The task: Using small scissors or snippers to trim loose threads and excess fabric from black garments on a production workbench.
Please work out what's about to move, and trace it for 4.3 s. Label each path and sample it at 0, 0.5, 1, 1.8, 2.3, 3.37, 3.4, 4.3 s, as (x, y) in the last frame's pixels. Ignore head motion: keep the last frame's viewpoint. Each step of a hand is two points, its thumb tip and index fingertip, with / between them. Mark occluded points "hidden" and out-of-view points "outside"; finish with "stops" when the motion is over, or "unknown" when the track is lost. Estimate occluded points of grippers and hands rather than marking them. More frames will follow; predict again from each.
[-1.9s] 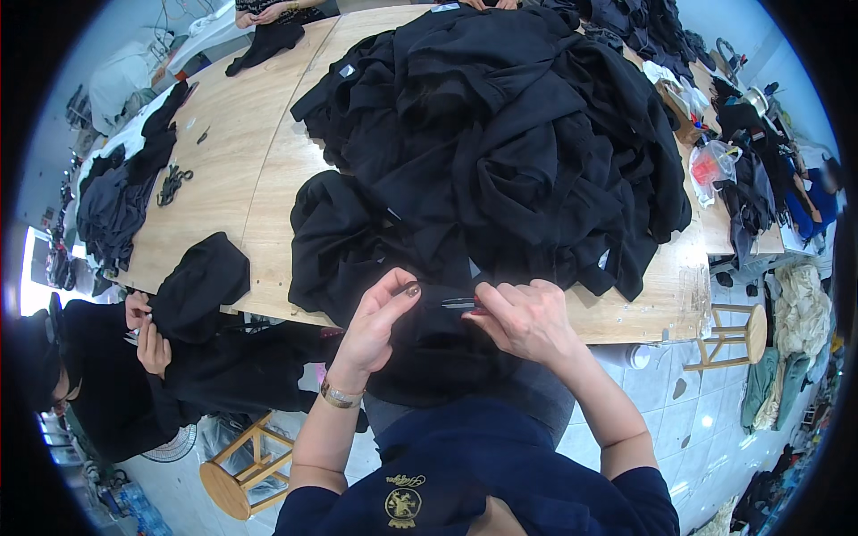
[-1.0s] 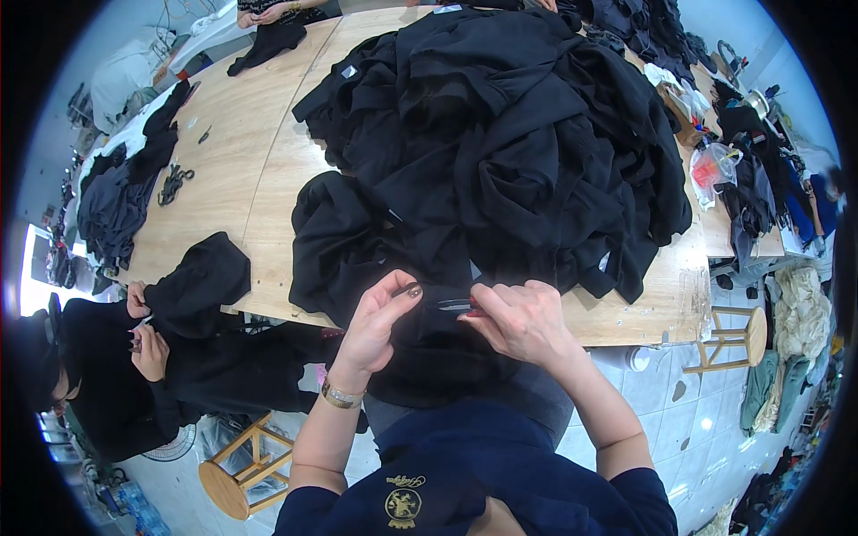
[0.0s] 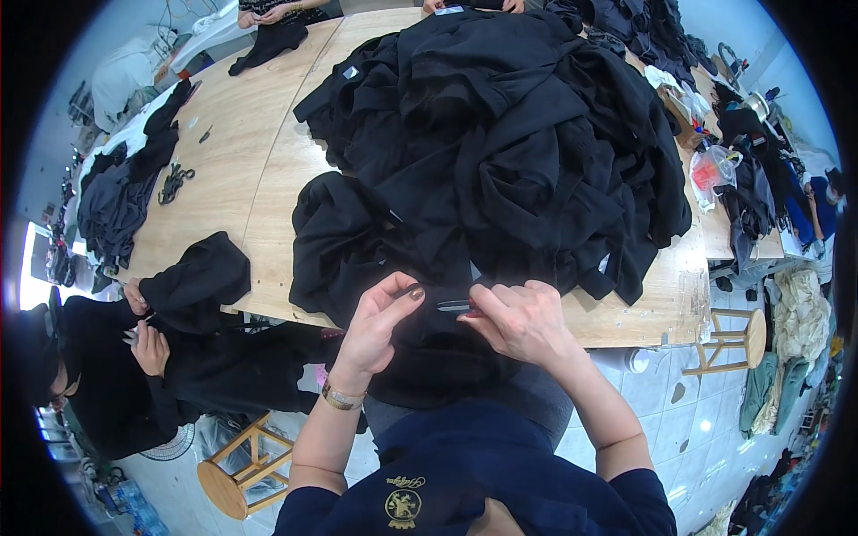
red-handled thread snips: (466, 308) (463, 307) (467, 307) (461, 308) (474, 296) (459, 304) (459, 304) (532, 303)
left hand: (418, 294)/(419, 292) (419, 294)/(418, 290) (420, 294)/(419, 291) (423, 295)/(422, 289) (419, 292)/(417, 288) (420, 292)/(420, 276) (421, 292)/(421, 275) (391, 363)/(394, 331)
right hand: (469, 318)/(483, 301) (462, 317)/(480, 303) (465, 315)/(485, 303) (455, 318)/(477, 306) (463, 313)/(485, 303) (454, 320)/(484, 311) (454, 320)/(484, 311) (506, 310)/(527, 307)

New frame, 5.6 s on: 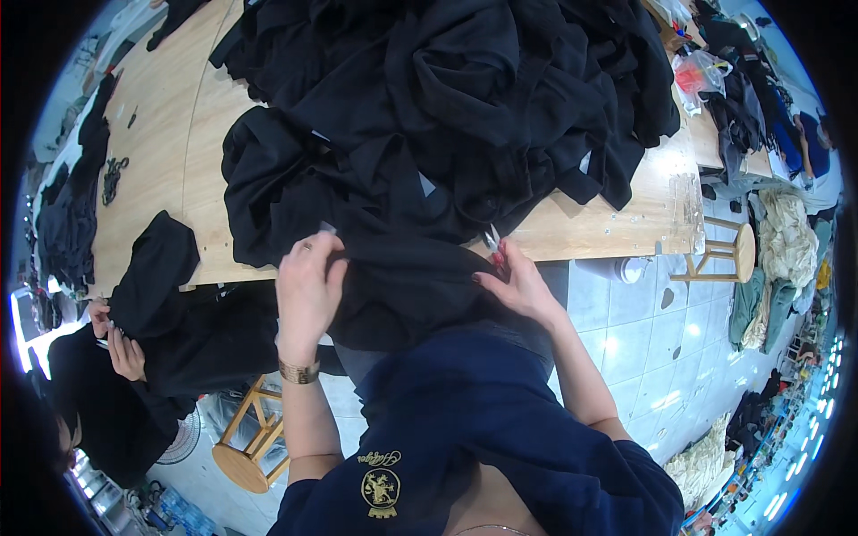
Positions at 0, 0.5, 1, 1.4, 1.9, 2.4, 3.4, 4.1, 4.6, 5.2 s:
red-handled thread snips: (497, 252) (547, 218) (469, 236) (580, 197) (570, 193) (569, 200) (540, 191) stops
black garment: (402, 284) (379, 337) (379, 308) (354, 246) (381, 233) (437, 228) (402, 232) (380, 243) (389, 236) (403, 235)
left hand: (337, 263)/(335, 247) (280, 487)/(281, 449) (311, 275)/(305, 267) (245, 268)/(244, 242) (273, 285)/(261, 223) (434, 216)/(425, 193) (310, 161)/(311, 168) (315, 294)/(314, 302) (454, 279)/(445, 276) (398, 259)/(406, 226)
right hand: (479, 276)/(497, 261) (521, 250)/(546, 246) (460, 260)/(470, 234) (553, 209)/(574, 203) (536, 211)/(554, 204) (537, 220)/(552, 203) (497, 202)/(528, 189) (508, 196)/(529, 188) stops

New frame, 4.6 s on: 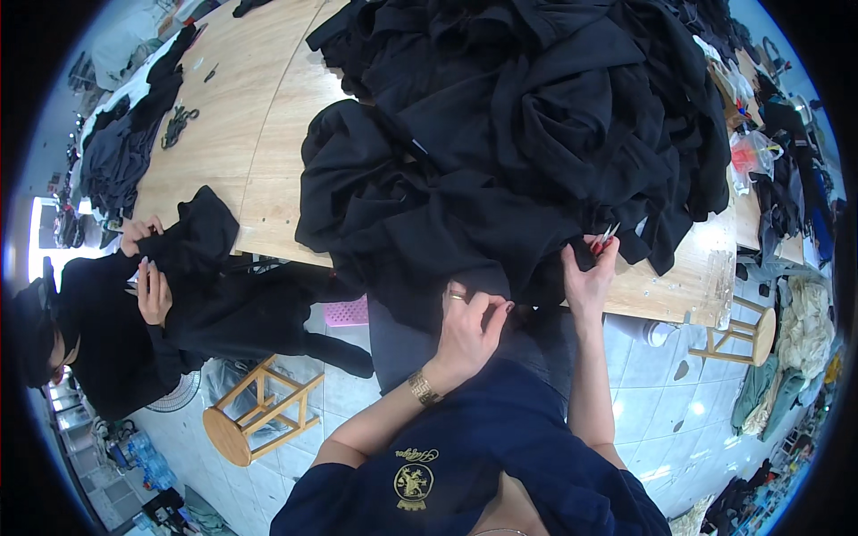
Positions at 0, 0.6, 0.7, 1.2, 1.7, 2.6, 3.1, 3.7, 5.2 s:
red-handled thread snips: (601, 241) (600, 242) (601, 240) (595, 240) (596, 242) (586, 268) (605, 236) (550, 272) (542, 262)
black garment: (459, 255) (468, 257) (469, 256) (496, 274) (502, 267) (528, 279) (525, 275) (528, 276) (523, 267)
left hand: (505, 308)/(498, 303) (461, 278)/(479, 250) (467, 259)/(472, 244) (587, 231)/(596, 215) (530, 260)/(537, 228) (544, 214)/(535, 208) (528, 222)/(513, 219) (518, 217)/(502, 214) (515, 211)/(500, 208)
right hand: (566, 245)/(590, 240) (568, 245)/(589, 242) (567, 243)/(589, 242) (561, 246)/(587, 237) (561, 241)/(586, 240) (540, 268)/(581, 260) (567, 237)/(590, 241) (537, 281)/(553, 281) (526, 272)/(547, 272)

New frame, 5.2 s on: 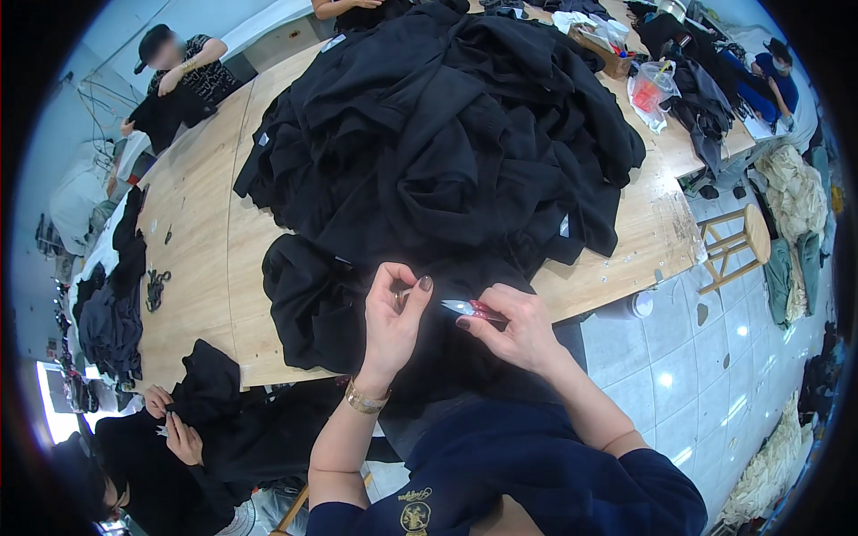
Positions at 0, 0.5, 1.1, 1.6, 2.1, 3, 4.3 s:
red-handled thread snips: (473, 310) (543, 260) (583, 241) (563, 251) (538, 265) (513, 277) (472, 304)
black garment: (440, 327) (449, 315) (257, 275) (162, 220) stops
black garment: (314, 300) (314, 300) (314, 300) (314, 300) (323, 315) (374, 325) (371, 325)
left hand: (428, 281)/(415, 285) (461, 343)/(436, 273) (184, 249)/(190, 242) (228, 258)/(223, 277) (281, 305)/(295, 305) (400, 332)/(427, 320) (427, 341)/(430, 331)
right hand: (462, 325)/(484, 315) (535, 266)/(536, 272) (575, 252)/(581, 267) (555, 261)/(565, 274) (526, 275)/(540, 283) (476, 311)/(494, 302) (445, 335)/(461, 320)

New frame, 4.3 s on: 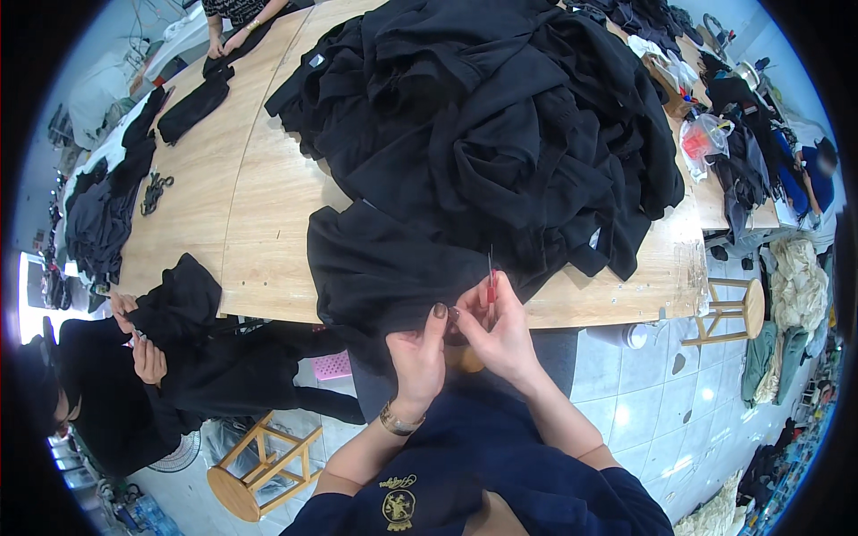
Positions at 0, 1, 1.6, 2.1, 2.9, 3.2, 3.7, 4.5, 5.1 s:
red-handled thread snips: (492, 287) (507, 276) (471, 299) (465, 308) (457, 303) (480, 348) (464, 347) (467, 307) (469, 303)
left hand: (437, 312)/(443, 303) (454, 315)/(448, 300) (411, 291)/(431, 288) (412, 297)/(433, 294) (414, 307)/(435, 307) (400, 289)/(431, 282) (421, 289)/(432, 291) (414, 292)/(437, 288) (413, 295)/(425, 286)
right hand: (456, 311)/(477, 300) (468, 307)/(491, 294) (461, 312)/(479, 300) (452, 321)/(481, 317) (444, 312)/(452, 312) (464, 345)/(470, 341) (449, 339)/(457, 334) (453, 317)/(480, 317) (455, 314)/(486, 312)

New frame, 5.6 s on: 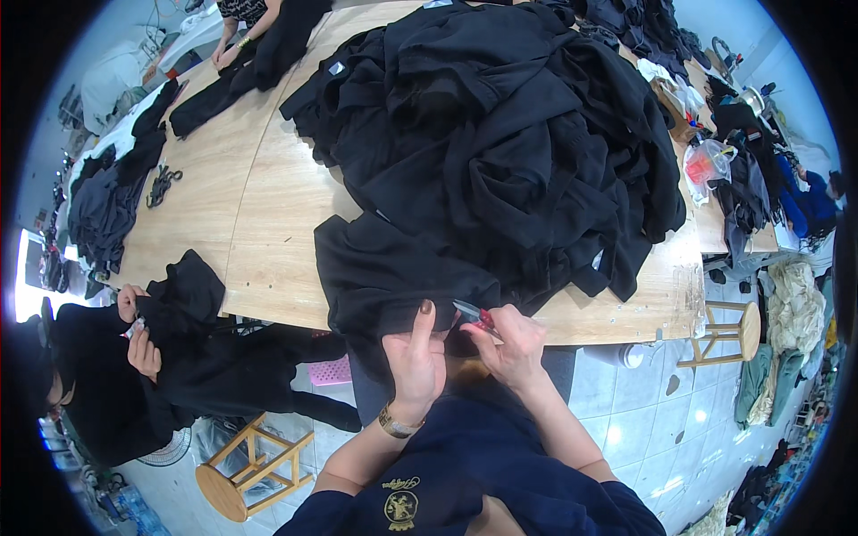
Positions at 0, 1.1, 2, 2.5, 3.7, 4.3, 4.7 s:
left hand: (423, 308)/(435, 299) (434, 318)/(447, 317) (423, 305)/(445, 305) (418, 307)/(441, 308) (424, 307)/(448, 301) (443, 322)/(440, 297) (443, 322)/(439, 300)
right hand: (463, 327)/(489, 327) (453, 321)/(458, 325) (457, 335)/(485, 331) (457, 335)/(485, 329) (470, 318)/(478, 322) (475, 323)/(482, 324) (469, 333)/(490, 323)

